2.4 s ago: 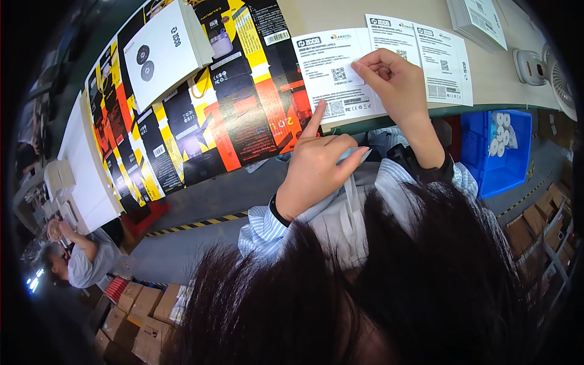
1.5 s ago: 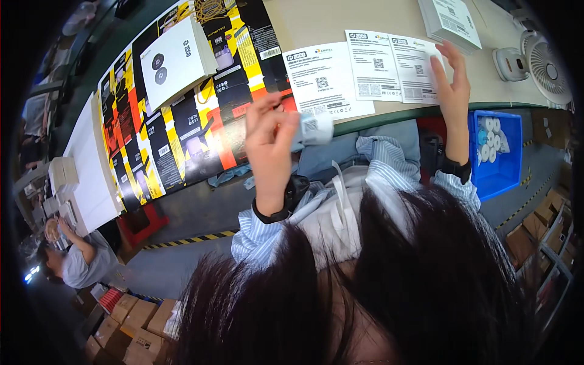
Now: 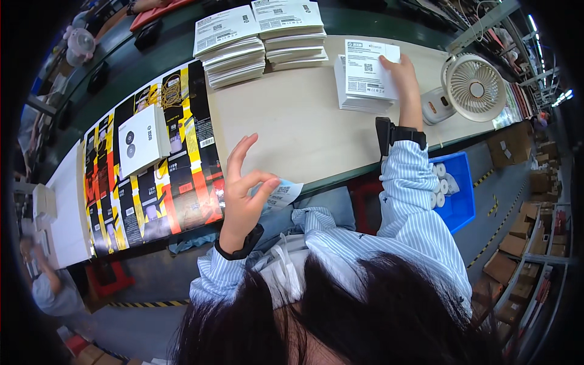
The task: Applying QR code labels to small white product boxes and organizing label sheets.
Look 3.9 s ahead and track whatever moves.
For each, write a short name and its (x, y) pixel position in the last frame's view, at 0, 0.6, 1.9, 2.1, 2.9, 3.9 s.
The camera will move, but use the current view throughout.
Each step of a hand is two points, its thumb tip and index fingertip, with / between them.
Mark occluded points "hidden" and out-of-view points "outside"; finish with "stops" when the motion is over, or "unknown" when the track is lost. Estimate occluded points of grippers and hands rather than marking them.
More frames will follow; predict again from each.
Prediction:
strip of QR code labels: (281, 193) (173, 196) (165, 207) (159, 209) (204, 215) (161, 215)
stack of flat white boxes: (141, 140) (141, 140) (128, 136) (126, 130) (180, 141) (151, 190)
flat white printed box: (370, 69) (356, 83) stops
left hand: (276, 182)/(274, 183) (140, 165)/(141, 165) (148, 161)/(142, 161) (138, 159)/(132, 160) (167, 198)/(173, 194) (137, 192)/(138, 193)
right hand: (380, 57)/(392, 56) (277, 49)/(271, 33) (138, 126)/(148, 122) (137, 119)/(147, 120) (189, 155)/(193, 122) (156, 195)/(163, 164)

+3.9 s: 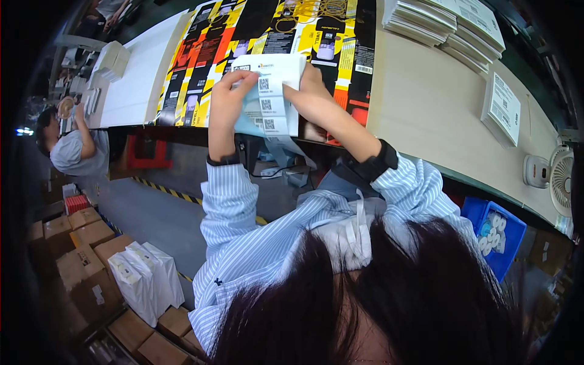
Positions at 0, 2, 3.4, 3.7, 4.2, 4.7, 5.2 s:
strip of QR code labels: (271, 111) (411, 148) (400, 166) (395, 167) (397, 168) (384, 168) (394, 155)
stack of flat white boxes: (267, 82) (320, 95) stops
flat white printed box: hidden (411, 120) (404, 122) (404, 122) (404, 122) (413, 117) (434, 131)
QR code sticker: hidden hidden (407, 128) (403, 127) (402, 126) (413, 127) (425, 128)
left hand: (257, 76)/(255, 77) (408, 130)/(405, 126) (405, 155)/(396, 156) (401, 159)/(391, 159) (402, 159)/(391, 159) (386, 156)/(377, 157) (390, 146)/(383, 150)
right hand: (279, 88)/(298, 64) (462, 127)/(460, 105) (418, 127)/(419, 125) (413, 125)/(415, 124) (407, 126)/(412, 128) (392, 127)/(402, 103) (412, 152)/(413, 126)

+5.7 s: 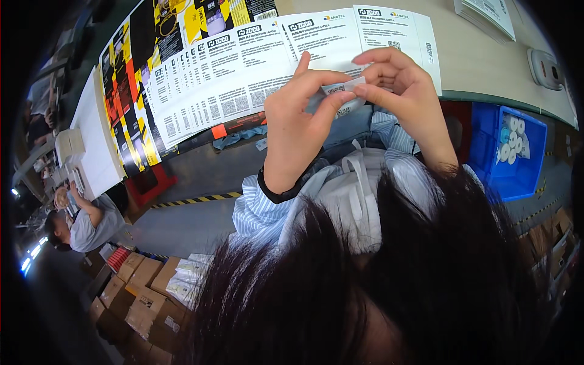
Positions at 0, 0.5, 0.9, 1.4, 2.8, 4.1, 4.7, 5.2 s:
strip of QR code labels: (345, 97) (339, 105) (338, 101) (338, 102) (339, 116) (331, 109) (335, 111) (336, 112)
flat white printed box: (324, 47) (324, 47) (324, 47) (324, 47) (368, 46) (400, 48) stops
QR code sticker: (343, 88) (359, 45) (337, 55) (336, 56) hidden hidden hidden hidden
left hand: (347, 92)/(342, 82) (341, 97)/(333, 99) (340, 96)/(334, 100) (341, 97)/(334, 101) (336, 111)/(326, 111) (337, 97)/(328, 102) (345, 100)/(334, 104) (346, 101)/(334, 103)
right hand: (356, 91)/(356, 70) (381, 40)/(380, 38) (350, 50)/(355, 48) (349, 50)/(355, 50) (353, 72)/(338, 39) (346, 49)/(348, 47) (345, 49)/(351, 46) (329, 64)/(360, 49)

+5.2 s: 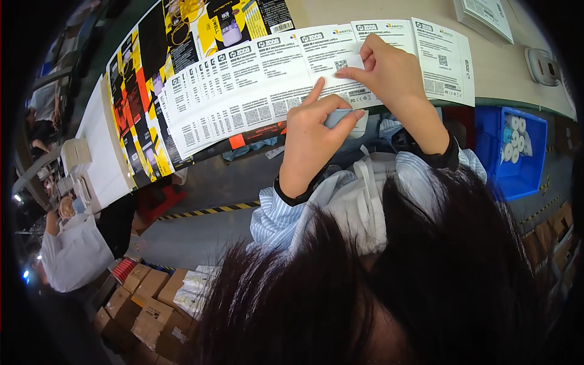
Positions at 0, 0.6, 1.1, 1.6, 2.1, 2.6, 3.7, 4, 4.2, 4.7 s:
strip of QR code labels: (349, 121) (346, 125) (329, 135) (318, 116) (326, 111) (318, 111) (318, 119) stops
flat white printed box: (332, 65) (335, 67) (362, 66) stops
QR code sticker: (342, 67) (375, 65) stops
QR code sticker: hidden hidden hidden (324, 109) (339, 90) (313, 55) (312, 13) (306, 18) stops
QR code sticker: hidden hidden hidden hidden hidden (330, 101) (309, 64) (302, 69) stops
left hand: (358, 111)/(347, 113) (351, 116)/(341, 117) (335, 122)/(325, 123) (317, 105)/(309, 89) (335, 114)/(322, 100) (316, 98)/(306, 88) (321, 116)/(312, 112) (320, 119)/(312, 113) (319, 117)/(313, 117) (322, 118)/(316, 114)
right hand: (339, 75)/(368, 59) (359, 52)/(368, 37) (350, 95)/(334, 58) (338, 108)/(339, 101) (354, 85)/(353, 73) (338, 107)/(330, 62) (320, 56)/(329, 22) (310, 61)/(319, 27) stops

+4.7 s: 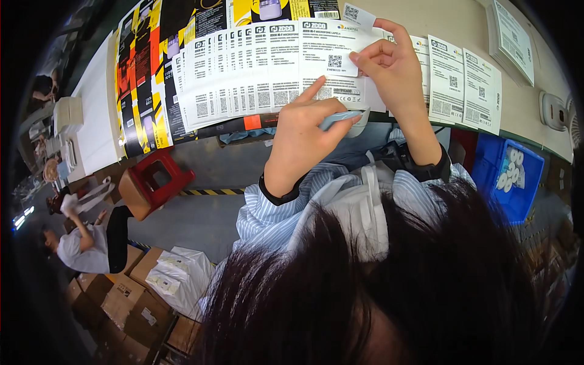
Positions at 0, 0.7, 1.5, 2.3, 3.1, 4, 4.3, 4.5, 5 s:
strip of QR code labels: (349, 120) (348, 120) (369, 134) (360, 146) stops
flat white printed box: (337, 63) (336, 64) (361, 66) (381, 64) (376, 55) (376, 55) (376, 55) (376, 55) (381, 67)
QR code sticker: (359, 16) (365, 15) (353, 25) (347, 26) (341, 78) stops
QR code sticker: (339, 63) (399, 66) stops
left hand: (353, 116)/(348, 110) (352, 115)/(343, 109) (366, 135)/(360, 132) (356, 146)/(347, 148) (359, 148)/(350, 151) (359, 150)/(351, 150) (359, 148)/(350, 146) (363, 144)/(353, 144) (367, 146)/(353, 144)
right hand: (351, 57)/(369, 27) (364, 48)/(380, 25) (368, 57)/(372, 31) (358, 62)/(360, 31) (351, 79)/(355, 78) (348, 81)/(356, 81) (343, 84)/(363, 82) (349, 84)/(373, 77) (353, 91)/(368, 36)

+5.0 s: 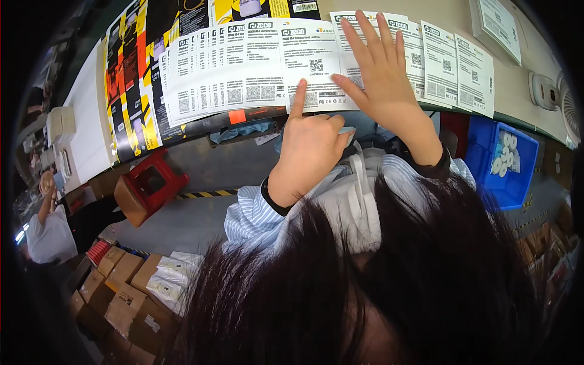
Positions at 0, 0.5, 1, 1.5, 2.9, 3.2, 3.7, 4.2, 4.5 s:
flat white printed box: (358, 53) (367, 52) (371, 53) (360, 54) stops
left hand: (350, 132)/(337, 131) (378, 124)/(360, 118) (380, 138)/(362, 133) (385, 143)/(375, 143) (387, 148)/(376, 147) stops
right hand: (333, 79)/(342, 24) (402, 57)/(401, 17) (377, 73)/(379, 28) (400, 62)/(399, 35) (391, 50)/(388, 49) (390, 53)/(387, 51) (390, 50)/(387, 49) (383, 49)/(387, 47) (385, 49)/(389, 50)

